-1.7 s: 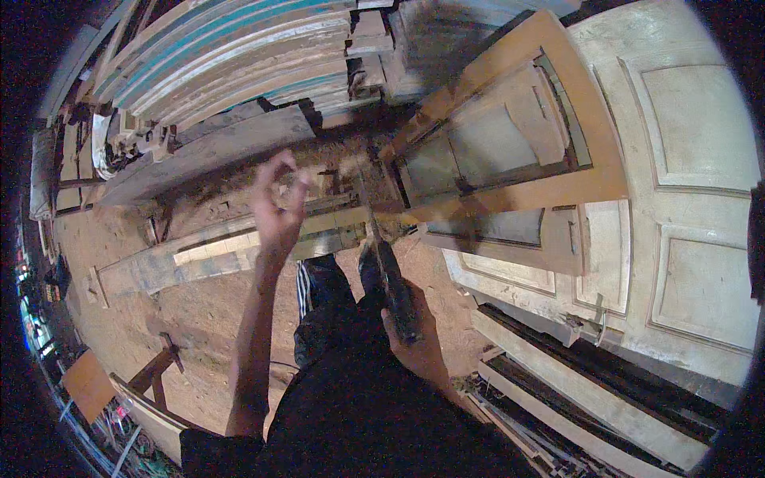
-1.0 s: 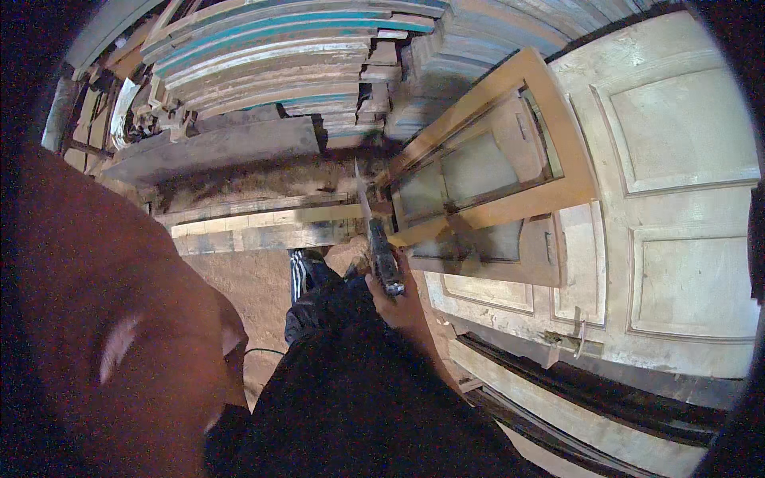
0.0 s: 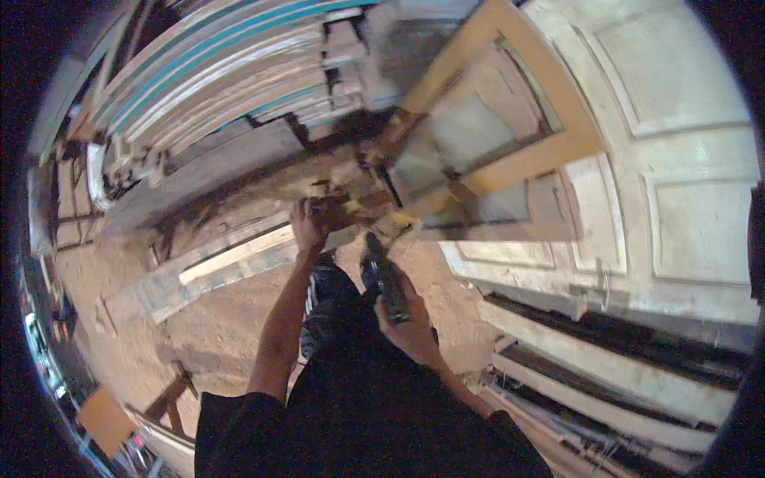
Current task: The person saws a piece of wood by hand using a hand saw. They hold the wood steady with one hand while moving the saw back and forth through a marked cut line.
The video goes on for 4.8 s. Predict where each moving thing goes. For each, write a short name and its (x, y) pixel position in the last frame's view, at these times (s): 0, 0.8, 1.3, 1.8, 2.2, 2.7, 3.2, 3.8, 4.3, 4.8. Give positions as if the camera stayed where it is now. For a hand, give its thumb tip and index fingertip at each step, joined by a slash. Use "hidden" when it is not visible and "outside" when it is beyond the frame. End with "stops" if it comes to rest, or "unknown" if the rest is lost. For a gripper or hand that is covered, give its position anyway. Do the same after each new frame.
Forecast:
hand saw with dark handle: (374, 249) (381, 248) (388, 251) (370, 246) (369, 241) (361, 212) (361, 211) (357, 210) (356, 212) (376, 254)
left hand: (326, 216)/(313, 198) (290, 233)/(283, 218) (322, 211)/(312, 189) (323, 200)/(312, 191) (324, 202)/(314, 191) (323, 201)/(313, 190) (324, 200)/(314, 189) (320, 198)/(311, 187) (322, 203)/(313, 194) (334, 216)/(321, 200)
right hand: (379, 302)/(390, 266) (375, 297)/(393, 260) (369, 293)/(389, 256) (373, 300)/(396, 271) (372, 303)/(385, 271) (353, 263)/(369, 250) (352, 256)/(366, 239) (349, 261)/(357, 236) (350, 262)/(365, 233) (379, 304)/(394, 272)

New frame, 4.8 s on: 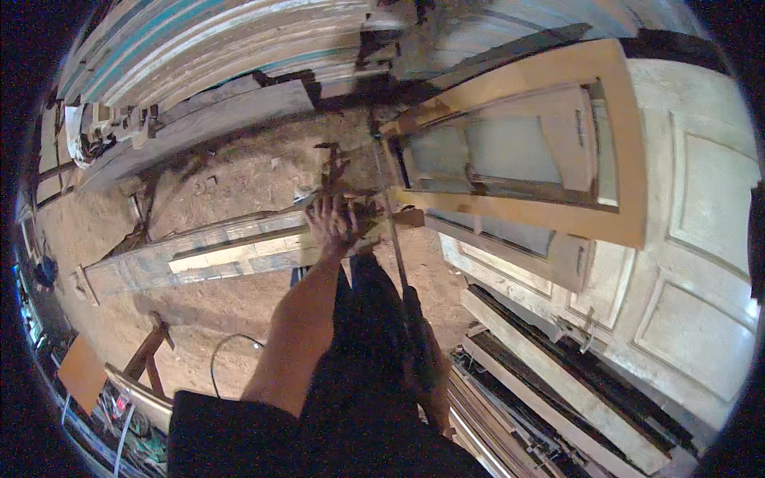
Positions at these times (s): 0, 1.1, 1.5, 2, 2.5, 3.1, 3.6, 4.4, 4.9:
hand saw with dark handle: (409, 293) (400, 242) (403, 236) (408, 256) (396, 240) (405, 235) (419, 259) (420, 268) (408, 246)
right hand: (408, 347)/(425, 314) (411, 303)/(421, 266) (408, 299)/(419, 261) (411, 311)/(425, 268) (402, 305)/(414, 268) (411, 301)/(421, 263) (417, 313)/(425, 270) (409, 314)/(426, 276) (414, 309)/(424, 269)

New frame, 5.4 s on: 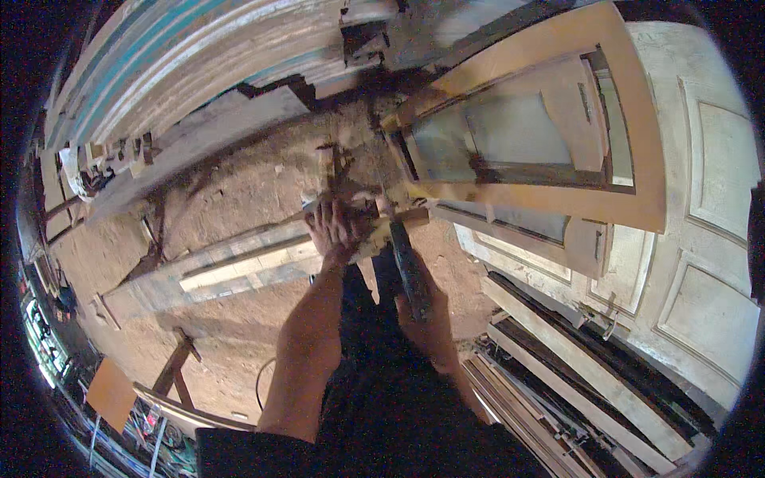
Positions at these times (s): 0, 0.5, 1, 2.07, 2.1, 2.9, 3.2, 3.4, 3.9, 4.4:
hand saw with dark handle: (398, 233) (413, 282) (409, 270) (408, 278) (405, 278) (405, 273) (410, 267) (402, 255) (405, 238) (412, 258)
left hand: (351, 222)/(334, 198) (346, 224)/(331, 200) (346, 219)/(333, 202) (330, 213)/(320, 198) (328, 213)/(318, 198) (337, 214)/(327, 198) (352, 217)/(337, 198) (336, 220)/(320, 198) (349, 222)/(334, 196) (354, 224)/(336, 200)
right hand: (399, 295)/(412, 256) (424, 358)/(434, 313) (420, 352)/(435, 295) (400, 352)/(425, 298) (399, 356)/(425, 302) (399, 347)/(424, 296) (409, 344)/(426, 298) (408, 327)/(424, 282) (416, 305)/(424, 266) (422, 327)/(430, 287)

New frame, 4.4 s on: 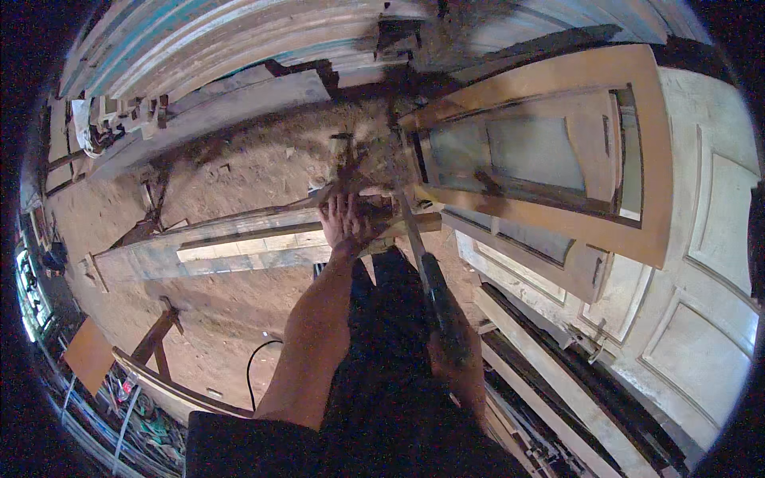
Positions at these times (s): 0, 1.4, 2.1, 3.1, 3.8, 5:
hand saw with dark handle: (427, 261) (427, 265) (411, 244) (412, 222) (423, 283) (426, 304)
right hand: (427, 329)/(440, 291) (432, 327)/(443, 286) (410, 307)/(421, 271) (409, 301)/(427, 252) (418, 363)/(443, 312) (421, 379)/(453, 331)

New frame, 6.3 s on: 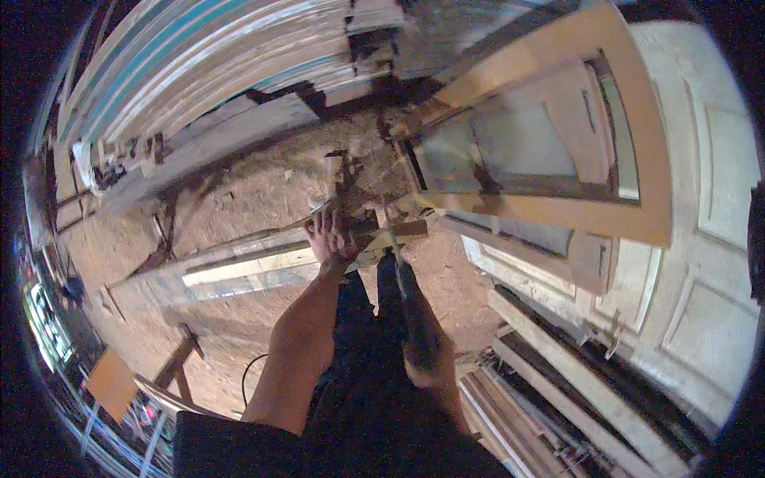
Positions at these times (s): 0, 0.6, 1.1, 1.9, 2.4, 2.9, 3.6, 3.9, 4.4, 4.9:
hand saw with dark handle: (403, 269) (408, 300) (395, 258) (405, 288) (388, 240) (385, 240) (400, 280) (393, 256) stops
left hand: (349, 236)/(335, 207) (349, 233)/(332, 209) (346, 233)/(332, 210) (351, 231)/(334, 215) (337, 226)/(319, 205) (339, 225)/(324, 210) (333, 224)/(318, 204) (340, 225)/(330, 209) (355, 240)/(339, 204) (351, 231)/(340, 204)
right hand: (408, 331)/(419, 293) (414, 367)/(429, 325) (396, 325)/(413, 284) (394, 362)/(421, 312) (374, 305)/(402, 260) (370, 306)/(399, 257) (394, 360)/(416, 308) (389, 327)/(412, 283) (394, 321)/(409, 281) (403, 326)/(412, 286)

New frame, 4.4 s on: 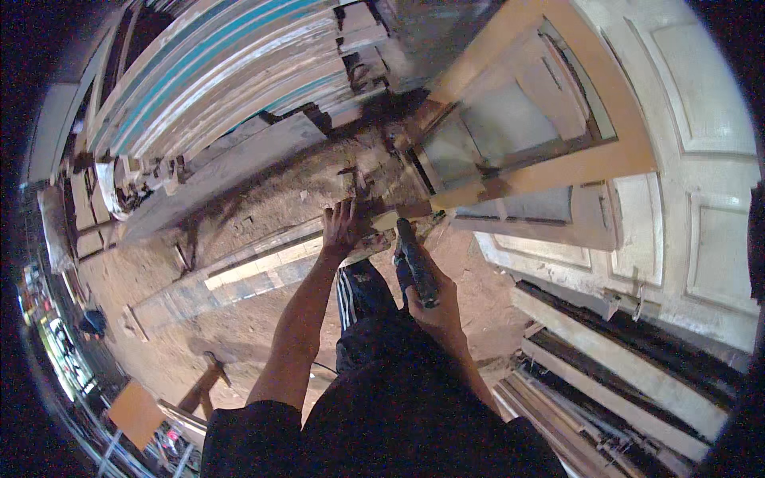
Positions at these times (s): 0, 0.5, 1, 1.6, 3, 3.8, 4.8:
hand saw with dark handle: (405, 232) (408, 228) (411, 231) (408, 231) (418, 247) (405, 236) (420, 276)
right hand: (410, 289)/(421, 247) (419, 292)/(425, 251) (418, 288)/(427, 245) (419, 296)/(425, 263) (418, 307)/(433, 266) (419, 305)/(426, 269) (428, 346)/(442, 297)

